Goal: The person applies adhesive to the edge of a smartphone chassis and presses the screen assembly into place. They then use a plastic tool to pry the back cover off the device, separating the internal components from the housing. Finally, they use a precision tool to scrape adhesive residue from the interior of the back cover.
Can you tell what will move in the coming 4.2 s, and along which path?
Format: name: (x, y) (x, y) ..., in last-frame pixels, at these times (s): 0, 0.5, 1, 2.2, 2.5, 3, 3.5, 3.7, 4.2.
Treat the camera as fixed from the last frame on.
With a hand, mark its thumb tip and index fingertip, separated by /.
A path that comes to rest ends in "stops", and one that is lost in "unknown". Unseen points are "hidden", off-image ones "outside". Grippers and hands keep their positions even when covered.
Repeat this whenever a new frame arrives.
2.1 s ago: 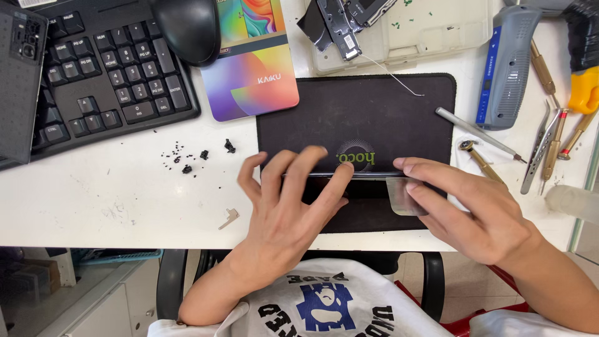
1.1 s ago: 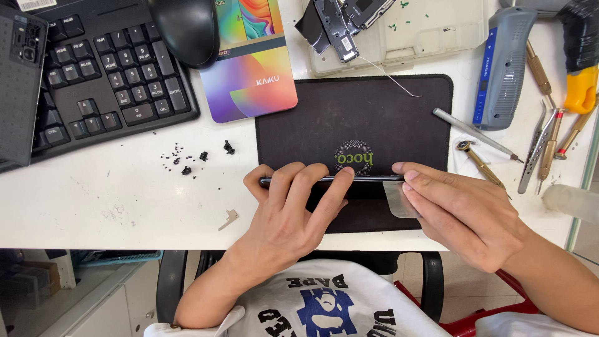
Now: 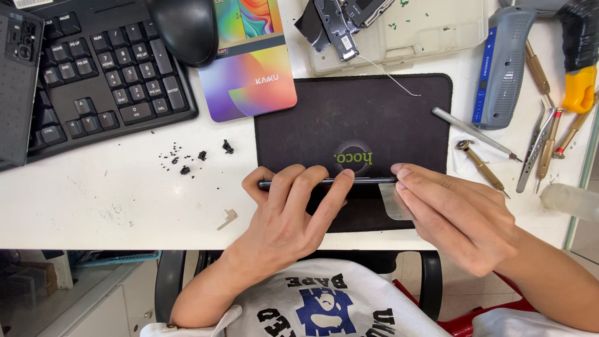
black smartphone: (329, 183) (336, 187) (337, 190) (343, 189) (342, 188) (342, 187) (342, 189) (339, 188) (338, 192)
thin metal pry card: (396, 201) (401, 208) (396, 210) (403, 210) (403, 209) (402, 207) (403, 209) (400, 209) (398, 214)
squeeze bottle with blue nozzle: (572, 200) (572, 200) outside (466, 164) (464, 162) (461, 162) (466, 163) (474, 164) (579, 191)
right hand: (403, 188)/(404, 182) (421, 200)/(429, 181) (544, 216)/outside (476, 160)/(456, 136) (478, 159)/(455, 135) (480, 157)/(452, 132) (486, 163)/(459, 137) (495, 163)/(468, 138) (538, 189)/(592, 163)

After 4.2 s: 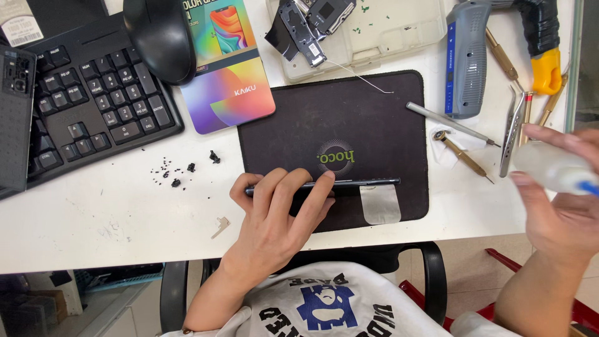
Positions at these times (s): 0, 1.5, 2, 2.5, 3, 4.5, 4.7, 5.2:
thin metal pry card: (380, 204) (377, 204) (378, 221) (375, 232) (378, 222) (376, 209) (377, 206) (376, 202)
squeeze bottle with blue nozzle: (554, 168) (550, 157) stops
left hand: (324, 200)/(327, 176) (329, 204)/(331, 178) (309, 201)/(332, 194) (299, 204)/(335, 199) (304, 202)/(335, 203) (320, 199)/(332, 181) stops
right hand: (511, 169)/(556, 139) (391, 199)/(390, 194) (397, 212)/(383, 215) (392, 222)/(374, 219) (426, 256)/(412, 250) (387, 196)/(386, 192) stops

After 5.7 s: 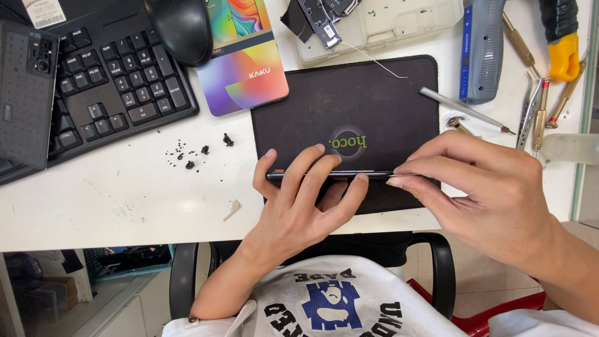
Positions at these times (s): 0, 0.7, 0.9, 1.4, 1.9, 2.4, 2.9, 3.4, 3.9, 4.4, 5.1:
black smartphone: (332, 176) (334, 177) (334, 177) (335, 182) (343, 178) stops
thin metal pry card: (401, 176) (398, 173) (401, 174) (404, 182) (417, 196) (411, 205) (409, 205) (408, 199) (411, 197) (411, 198) (419, 208)
left hand: (336, 180)/(364, 178) (331, 183)/(367, 187) (335, 185)/(366, 179) (350, 186)/(374, 184) (353, 191)/(372, 184) (358, 195)/(371, 184) (355, 188)/(374, 183) (362, 198)/(370, 191) (361, 199)/(375, 198) (360, 197)/(375, 195) (357, 194)/(374, 191)
right hand: (401, 182)/(405, 172) (400, 178)/(404, 167) (400, 182)/(404, 170) (401, 188)/(405, 174) (422, 199)/(424, 180) (412, 203)/(415, 188) (411, 207)/(413, 188) (413, 205)/(418, 183) (419, 200)/(422, 182) (421, 200)/(424, 181) (429, 209)/(435, 187)

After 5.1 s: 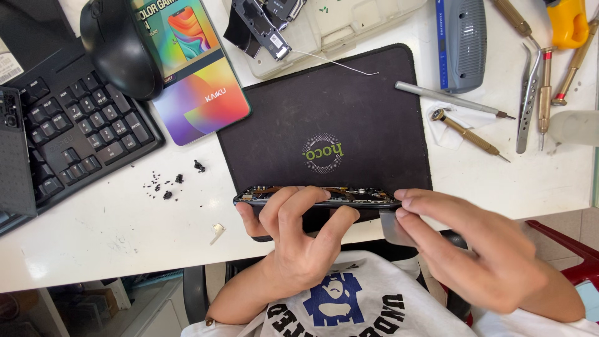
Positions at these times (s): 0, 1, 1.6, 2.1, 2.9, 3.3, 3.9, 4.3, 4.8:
thin metal pry card: (397, 227) (402, 215) (444, 190) (415, 170) stops
razor blade in printed wrapper: hidden hidden hidden hidden (499, 137) (524, 199) (435, 256) (401, 223) (388, 223)
silver craft knife: (453, 100) (453, 100) (453, 100) (453, 100) (452, 114) (450, 110) stops
left hand: (335, 211)/(351, 209) (340, 214)/(351, 215) (333, 212)/(351, 213) (332, 212)/(346, 220) (332, 210)/(346, 217) (334, 213)/(348, 217) (333, 217)/(349, 217) (335, 212)/(351, 211) (335, 196)/(320, 212)
right hand: (410, 228)/(410, 207) (405, 212)/(406, 201) (446, 191)/(463, 171) (508, 121)/(511, 99) (511, 199)/(503, 166) (497, 242)/(514, 214) (454, 264)/(442, 242) (414, 249)/(400, 226) (398, 255)/(387, 225)

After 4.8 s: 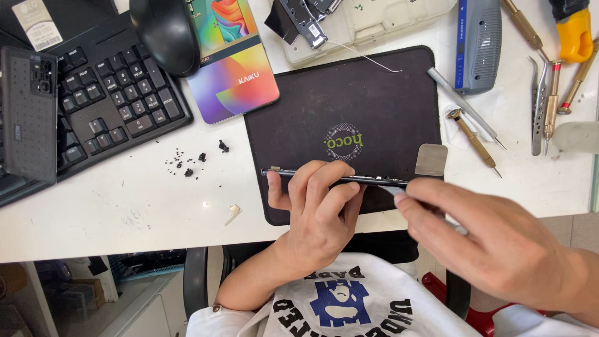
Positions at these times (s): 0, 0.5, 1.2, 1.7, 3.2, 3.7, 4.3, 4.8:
black smartphone: (339, 180) (336, 179) (332, 178) (314, 262) (328, 249) (331, 254) (325, 248) (310, 220)
razor blade in printed wrapper: (412, 200) (411, 196) (410, 190) (391, 244) (384, 222) (382, 216) (386, 222) (404, 241)
left hand: (357, 179)/(350, 184) (358, 176)/(348, 180) (328, 187)/(265, 147) (245, 232)/(288, 203) (277, 182)/(331, 176) (283, 186)/(339, 182) (276, 176)/(331, 174) (242, 161)/(287, 149)
right hand: (419, 232)/(413, 201) (424, 221)/(403, 192) (401, 197)/(390, 165) (371, 262)/(368, 236) (363, 222)/(360, 229) (362, 212)/(357, 218) (370, 225)/(372, 232) (380, 247)/(385, 254)

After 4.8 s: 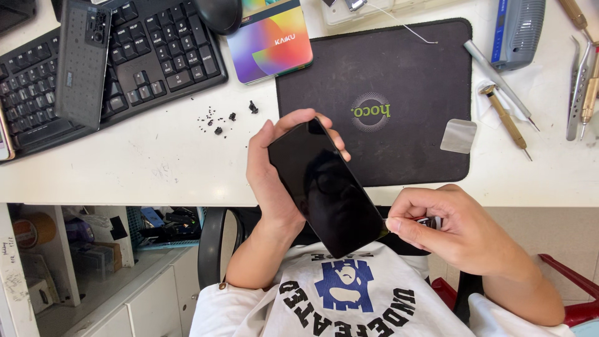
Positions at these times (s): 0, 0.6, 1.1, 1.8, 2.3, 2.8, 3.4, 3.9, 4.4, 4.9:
black smartphone: (327, 188) (320, 177) (326, 174) (325, 172) (325, 173) (327, 172) (324, 160) stops
razor blade in printed wrapper: (419, 223) (403, 216) (408, 215) (404, 216) (403, 220) (403, 220) (407, 204) (401, 205) (398, 208) (387, 221)
left hand: (267, 124)/(312, 116) (241, 134)/(277, 113) (250, 131)/(285, 109) (249, 134)/(284, 110) (247, 139)/(278, 112) (251, 141)/(282, 117) (239, 148)/(292, 97) (243, 152)/(295, 111) (243, 151)/(297, 111) (238, 168)/(280, 107)
right hand: (393, 227)/(399, 234) (397, 212)/(391, 216) (400, 214)/(393, 216) (397, 214)/(390, 215) (393, 211)/(386, 216) (393, 215)/(386, 218) (395, 198)/(391, 207) (389, 199)/(383, 206) (386, 201)/(381, 209) (379, 212)/(372, 219)

